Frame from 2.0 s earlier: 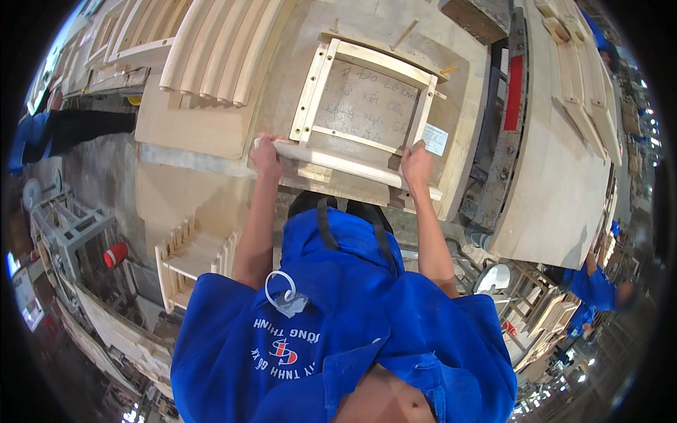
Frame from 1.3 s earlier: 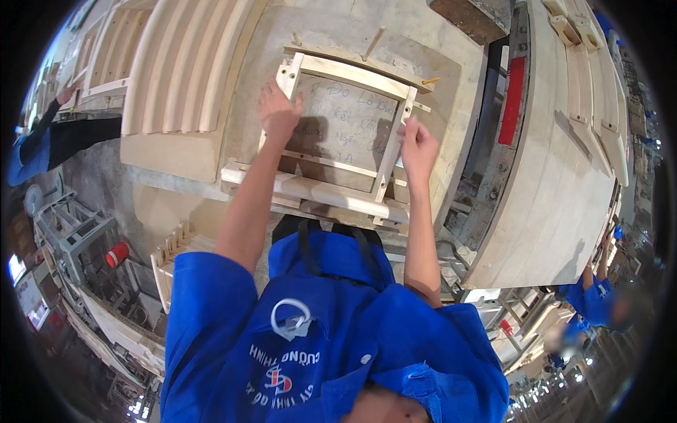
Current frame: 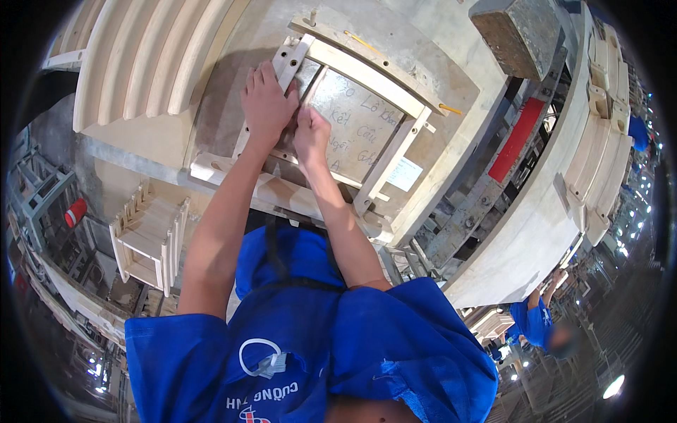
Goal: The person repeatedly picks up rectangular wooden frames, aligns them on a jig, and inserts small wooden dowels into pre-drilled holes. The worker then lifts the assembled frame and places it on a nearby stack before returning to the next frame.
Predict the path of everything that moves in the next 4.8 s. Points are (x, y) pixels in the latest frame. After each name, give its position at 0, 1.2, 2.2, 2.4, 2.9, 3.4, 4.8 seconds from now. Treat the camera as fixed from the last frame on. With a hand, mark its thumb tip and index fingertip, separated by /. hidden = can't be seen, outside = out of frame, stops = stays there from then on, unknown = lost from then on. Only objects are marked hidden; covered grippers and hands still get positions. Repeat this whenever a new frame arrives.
thin wooden stick: (310, 97) (385, 137) (383, 125) (382, 126) (378, 137) (420, 71) (411, 55)
right hand: (306, 108)/(293, 116) (376, 157)/(370, 162) (377, 130)/(370, 140) (375, 131)/(374, 141) (363, 141)/(363, 155) (424, 53)/(411, 46) (385, 268)/(388, 265)

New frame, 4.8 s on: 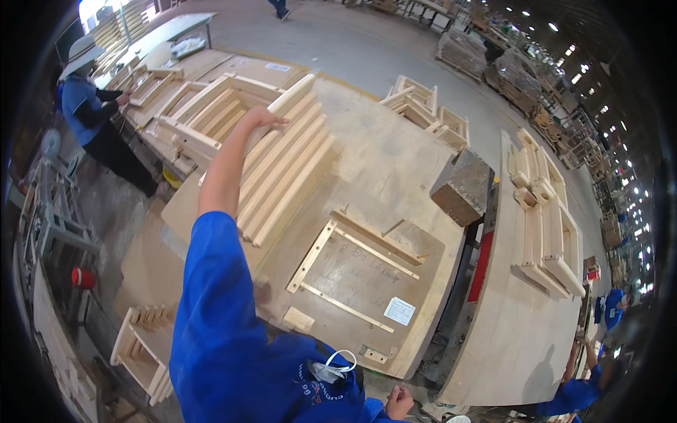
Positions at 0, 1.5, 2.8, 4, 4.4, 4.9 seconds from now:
rectangular wooden frame: hidden hidden hidden (564, 367) (564, 367) (517, 359)
left hand: (287, 126)/(273, 118) (277, 132)/(264, 125) (275, 134)/(263, 125) (265, 189)/(259, 156) (283, 232)/(279, 204) (283, 274)/(279, 254)
right hand: (395, 387)/(397, 389) (392, 379)/(393, 380) (384, 376)/(385, 376) (410, 375)/(410, 372) (387, 402)/(389, 401) (492, 358)/(497, 360)

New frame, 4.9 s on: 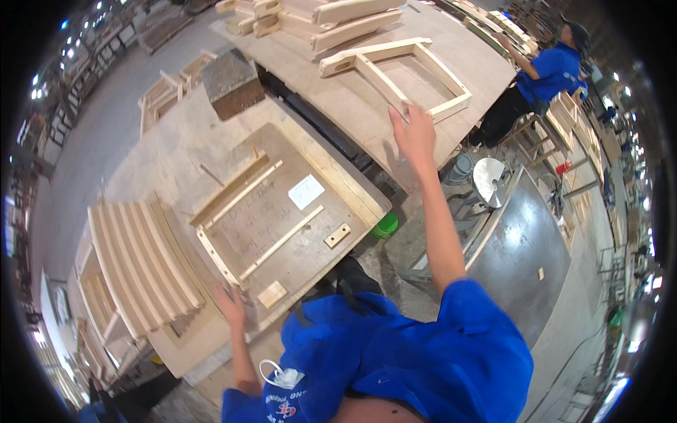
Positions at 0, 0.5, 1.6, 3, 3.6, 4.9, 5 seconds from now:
rectangular wooden frame: (405, 82) (430, 161) (525, 310) (532, 305) (535, 302) (539, 297) (538, 296)
left hand: (235, 286)/(219, 282) (299, 228)/(291, 204) (463, 331)/(474, 324) (475, 288)/(471, 284) (501, 263)/(492, 258) (500, 248)/(493, 250) (499, 248)/(491, 250)
right hand: (392, 112)/(405, 106) (435, 223)/(442, 210) (513, 317)/(512, 314) (513, 311)/(511, 315) (507, 319)/(508, 326) (501, 325)/(502, 331) (502, 325)/(502, 331)

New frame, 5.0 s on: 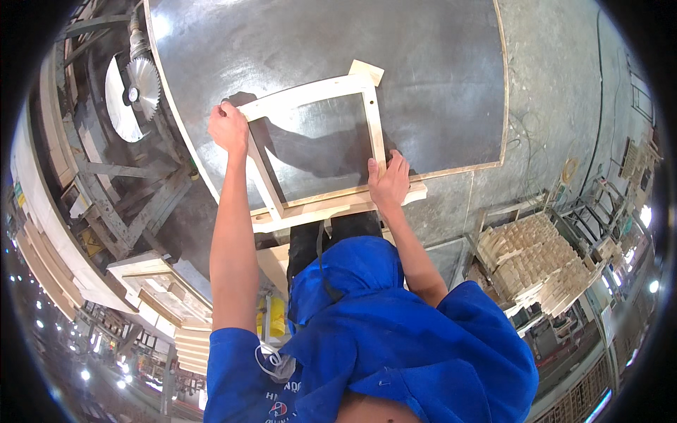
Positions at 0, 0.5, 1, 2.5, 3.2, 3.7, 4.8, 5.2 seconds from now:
rectangular wooden frame: (315, 153) (315, 146) (318, 150) (249, 291) (179, 305) (186, 296) (180, 304) (181, 304)
thin wooden stick: hidden hidden hidden hidden (152, 320) (152, 320) (180, 311) (184, 305)
small flat wooden block: (366, 73) (361, 39) (383, 8) (383, 8) hidden hidden hidden hidden
left hand: (225, 102)/(229, 109) (217, 97)/(229, 102) (238, 110)/(215, 108) (267, 314)/(241, 272) (220, 321)/(223, 316) (225, 316)/(231, 311) (185, 310)/(184, 316) (184, 309)/(184, 316)
right hand: (372, 159)/(393, 151) (370, 34)/(396, 33) (371, 78)/(383, 74) (313, 217)/(299, 215) (165, 289)/(158, 284) (172, 283)/(166, 278) (180, 317)/(184, 315) (186, 312)/(190, 308)

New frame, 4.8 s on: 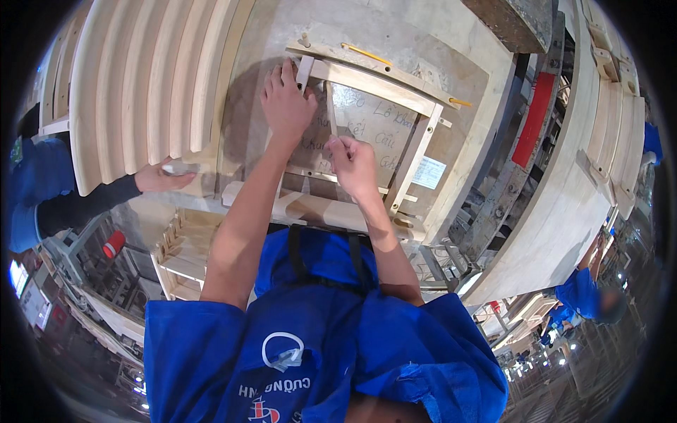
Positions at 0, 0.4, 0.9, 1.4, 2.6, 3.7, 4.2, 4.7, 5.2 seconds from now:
rectangular wooden frame: (349, 146) (346, 145) (347, 146) (347, 146) (351, 148) (350, 145) (350, 141) (336, 153) (332, 152)
thin wooden stick: (332, 118) (326, 120) (321, 115) (317, 120) (394, 131) (396, 128) (390, 138) (382, 111) (407, 55)
left hand: (306, 88)/(287, 59) (309, 89)/(287, 59) (311, 84)/(285, 59) (312, 84)/(287, 60) (308, 82)/(284, 58) (310, 81)/(285, 57) (315, 79)/(290, 56) (343, 217)/(346, 185) (336, 215)/(342, 200)
right hand: (332, 138)/(329, 152) (321, 139)/(319, 147) (319, 116)/(317, 125) (313, 129)/(309, 136) (389, 146)/(388, 157) (386, 137)/(392, 146) (376, 155)/(384, 161) (384, 107)/(375, 116) (427, 38)/(419, 37)

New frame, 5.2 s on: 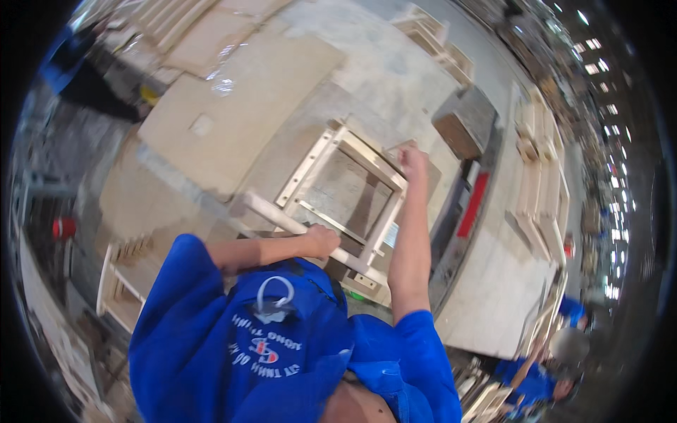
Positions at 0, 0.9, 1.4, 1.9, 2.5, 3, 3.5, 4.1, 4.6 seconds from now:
rectangular wooden frame: (336, 201) (271, 75) (273, 84) (276, 77) (276, 77) (276, 77) hidden hidden hidden
rectangular wooden frame: hidden (506, 283) (512, 290) (482, 301) (425, 386) outside (331, 418) stops
left hand: (321, 258)/(327, 248) (306, 102)/(299, 86) (269, 146)/(259, 143) (271, 141)/(261, 123) (413, 340)/(440, 357) (317, 401)/(327, 407) (303, 397)/(306, 397) (316, 390)/(321, 386) (358, 398)/(354, 390)
right hand: (410, 145)/(405, 144) (460, 310)/(457, 309) (494, 304)/(507, 314) (452, 312)/(457, 319) (378, 397)/(385, 398) outside outside/(306, 421) outside outside

